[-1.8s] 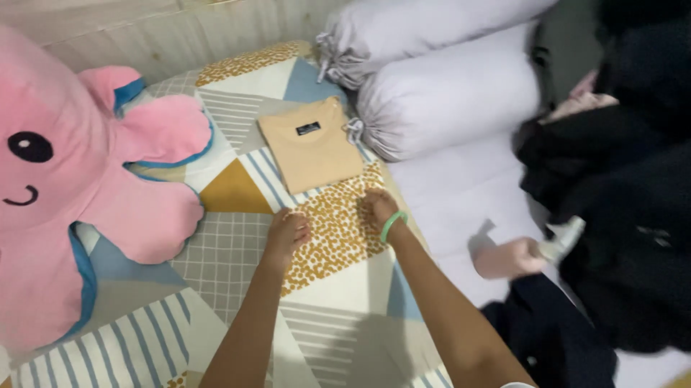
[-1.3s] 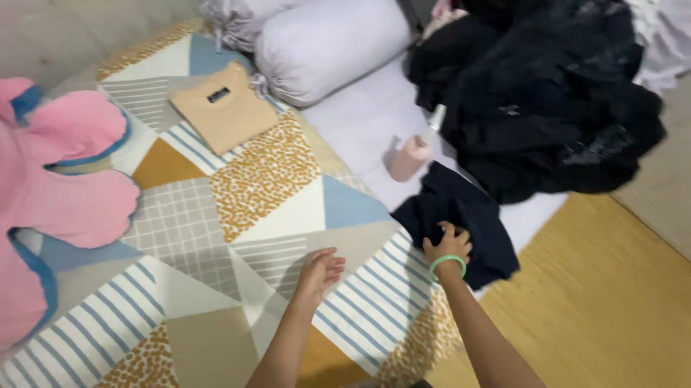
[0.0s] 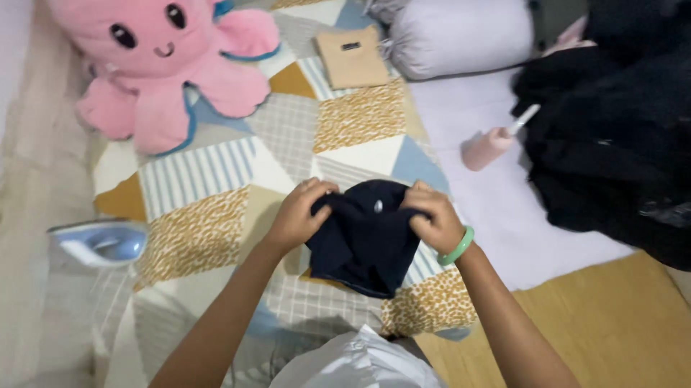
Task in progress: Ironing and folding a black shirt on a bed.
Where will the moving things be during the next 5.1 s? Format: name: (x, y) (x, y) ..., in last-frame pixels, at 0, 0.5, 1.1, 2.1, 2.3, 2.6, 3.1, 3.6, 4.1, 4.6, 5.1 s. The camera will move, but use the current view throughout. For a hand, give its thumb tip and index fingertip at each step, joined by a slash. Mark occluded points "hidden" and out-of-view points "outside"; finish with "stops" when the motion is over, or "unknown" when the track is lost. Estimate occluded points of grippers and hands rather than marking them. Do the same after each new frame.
dark navy shorts: (365, 237) (330, 242) (306, 215) (299, 202) (267, 202) (194, 144) (263, 226) (282, 216) (284, 209) (291, 211) (291, 211)
blue and white iron: (104, 242) (104, 242) (104, 242) (104, 242) (104, 242) (104, 242) (104, 242) (104, 242) (104, 242) (109, 208) (283, 251)
left hand: (331, 209)/(336, 191) (310, 282)/(318, 258) (284, 143)/(274, 137) (194, 207)/(197, 183) (178, 185)/(165, 177) (82, 186)/(61, 171) (335, 284)/(334, 267) (315, 290)/(312, 269) (98, 254)/(87, 250) (126, 217)/(104, 210) (304, 249)/(297, 237)
right hand: (419, 216)/(407, 205) (333, 278)/(339, 243) (341, 185)/(359, 175) (404, 122)/(393, 127) (367, 108)/(361, 117) (292, 74)/(281, 56) (336, 184)/(349, 165) (347, 209)/(360, 207) (354, 234)/(357, 235) (365, 243)/(373, 234) (368, 252)/(362, 241)

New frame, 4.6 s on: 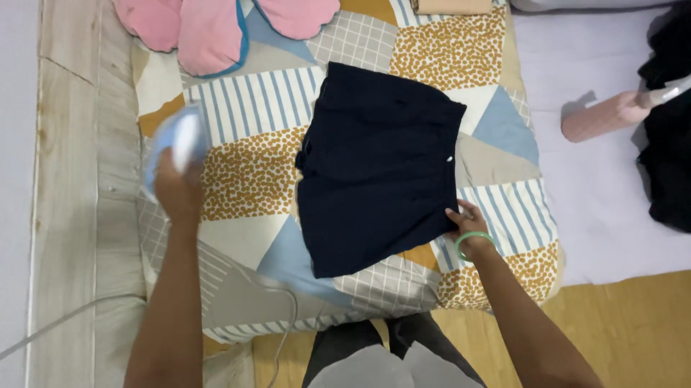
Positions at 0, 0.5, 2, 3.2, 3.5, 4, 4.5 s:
blue and white iron: (178, 149) (375, 215) (374, 247) (381, 212) (297, 204) (369, 194) (295, 187)
left hand: (196, 160)/(171, 149) (390, 217)/(382, 202) (388, 253)/(379, 234) (405, 214)/(395, 200) (314, 200)/(306, 186) (397, 197)/(391, 184) (316, 187)/(306, 177)
right hand: (448, 211)/(457, 201) (448, 220)/(443, 207) (454, 228)/(443, 206) (433, 206)/(424, 185) (436, 207)/(425, 182) (437, 208)/(431, 181) (435, 208)/(446, 181)

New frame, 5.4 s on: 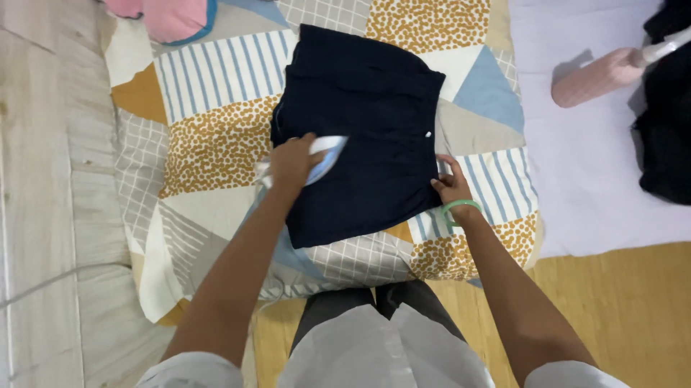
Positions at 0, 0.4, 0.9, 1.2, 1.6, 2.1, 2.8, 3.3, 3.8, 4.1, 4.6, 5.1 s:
dark navy shorts: (358, 137) (358, 137) (358, 137) (358, 137) (358, 137) (358, 137) (352, 141) (366, 207) (357, 183) (358, 182) (382, 162) (380, 163)
blue and white iron: (306, 160) (305, 194) (360, 190) (264, 196) (182, 136) (198, 117) (183, 112) stops
left hand: (325, 152)/(313, 143) (317, 188)/(303, 173) (387, 191)/(376, 176) (280, 184)/(263, 177) (181, 137)/(160, 135) (203, 134)/(190, 131) (298, 195)/(276, 192) (298, 301)/(297, 281) (316, 95)/(314, 94) (312, 93)/(318, 82) (363, 26)/(362, 10) (317, 163)/(303, 154)
right hand: (432, 183)/(437, 156) (436, 188)/(420, 162) (440, 190)/(422, 162) (440, 190)/(424, 163) (437, 190)/(422, 163) (430, 185)/(419, 161) (425, 195)/(422, 176) (446, 265)/(444, 250) (412, 157)/(435, 130) (423, 155)/(435, 149) (484, 112)/(491, 117) (437, 181)/(437, 181)

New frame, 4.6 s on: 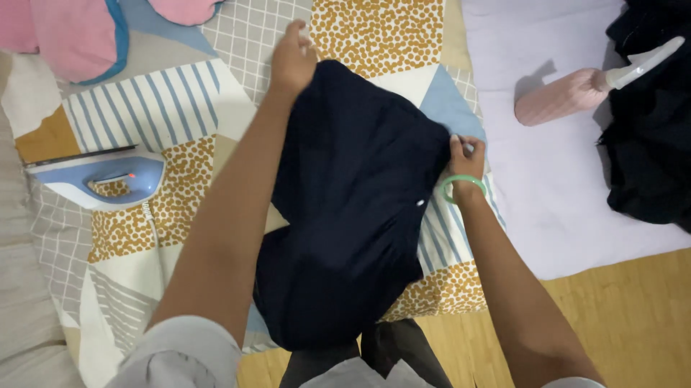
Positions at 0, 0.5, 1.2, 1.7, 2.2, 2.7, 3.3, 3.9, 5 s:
dark navy shorts: (348, 203) (345, 206) (341, 215) (359, 227) stops
blue and white iron: (103, 179) (103, 179) (105, 150) (316, 205) (340, 206) (269, 187) (327, 206) (370, 183) (252, 166)
left hand: (309, 47)/(305, 26) (275, 208)/(258, 197) (121, 166)/(95, 162) (340, 203)/(328, 187) (372, 211)/(358, 189) (297, 182)/(273, 170) (353, 208)/(340, 193) (394, 197)/(389, 176) (268, 164)/(248, 150)
right hand: (454, 136)/(462, 139) (409, 217)/(409, 214) (412, 204)/(411, 199) (428, 207)/(427, 204) (435, 206)/(432, 202) (433, 207)/(434, 203) (429, 207)/(437, 202) (452, 161)/(450, 159) (434, 178)/(436, 173)

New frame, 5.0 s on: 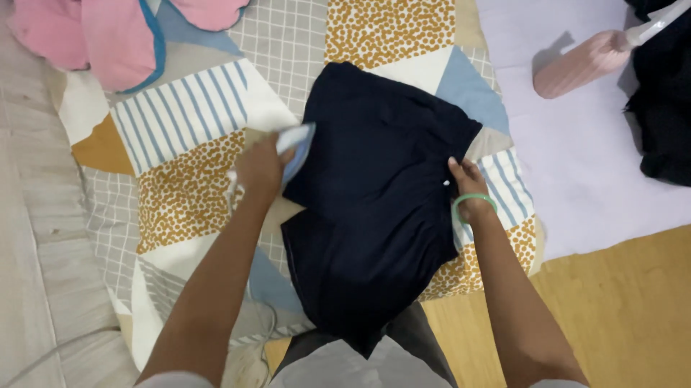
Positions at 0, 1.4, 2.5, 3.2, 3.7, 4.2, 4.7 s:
dark navy shorts: (376, 196) (376, 196) (369, 206) (403, 196) (439, 174) (355, 259) (334, 238)
blue and white iron: (281, 156) (284, 153) (178, 133) stops
left hand: (294, 149)/(277, 138) (299, 154)/(286, 139) (258, 165)/(249, 156) (475, 126)/(483, 113) (427, 80)/(413, 58) (309, 233)/(309, 196) (267, 252)/(256, 227)
right hand: (452, 160)/(455, 158) (446, 209)/(458, 198) (444, 222)/(453, 213) (473, 252)/(473, 252) (489, 134)/(508, 118) (385, 236)/(392, 214) (370, 197)/(369, 175)

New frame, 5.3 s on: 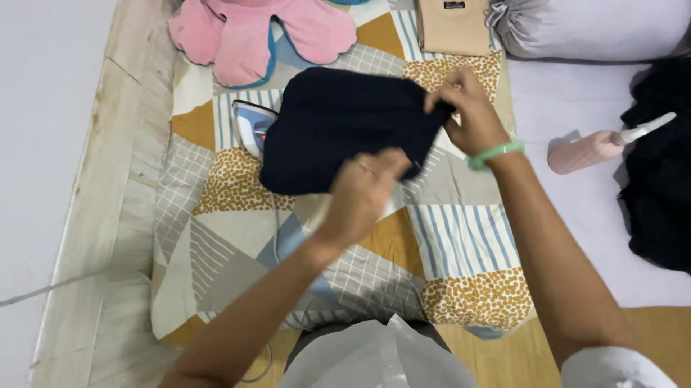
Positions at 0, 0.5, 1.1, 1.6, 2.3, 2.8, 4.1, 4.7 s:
dark navy shorts: (348, 129) (379, 177) (383, 193) (377, 191) stops
blue and white iron: (254, 127) (254, 127) (254, 127) (284, 135) (316, 211) (339, 227) (311, 220) (329, 210)
left hand: (389, 180)/(404, 160) (328, 217)/(310, 201) (304, 206)/(294, 207) (296, 144)/(285, 138) (333, 209)/(321, 197) (357, 232)/(347, 217) (320, 211)/(303, 206) (341, 203)/(327, 195)
right hand: (448, 120)/(432, 108) (446, 215)/(453, 218) (441, 225)/(441, 228) (443, 222)/(441, 225) (447, 222)/(445, 223) (444, 224)/(442, 225) (434, 225)/(435, 228) (437, 214)/(437, 218)

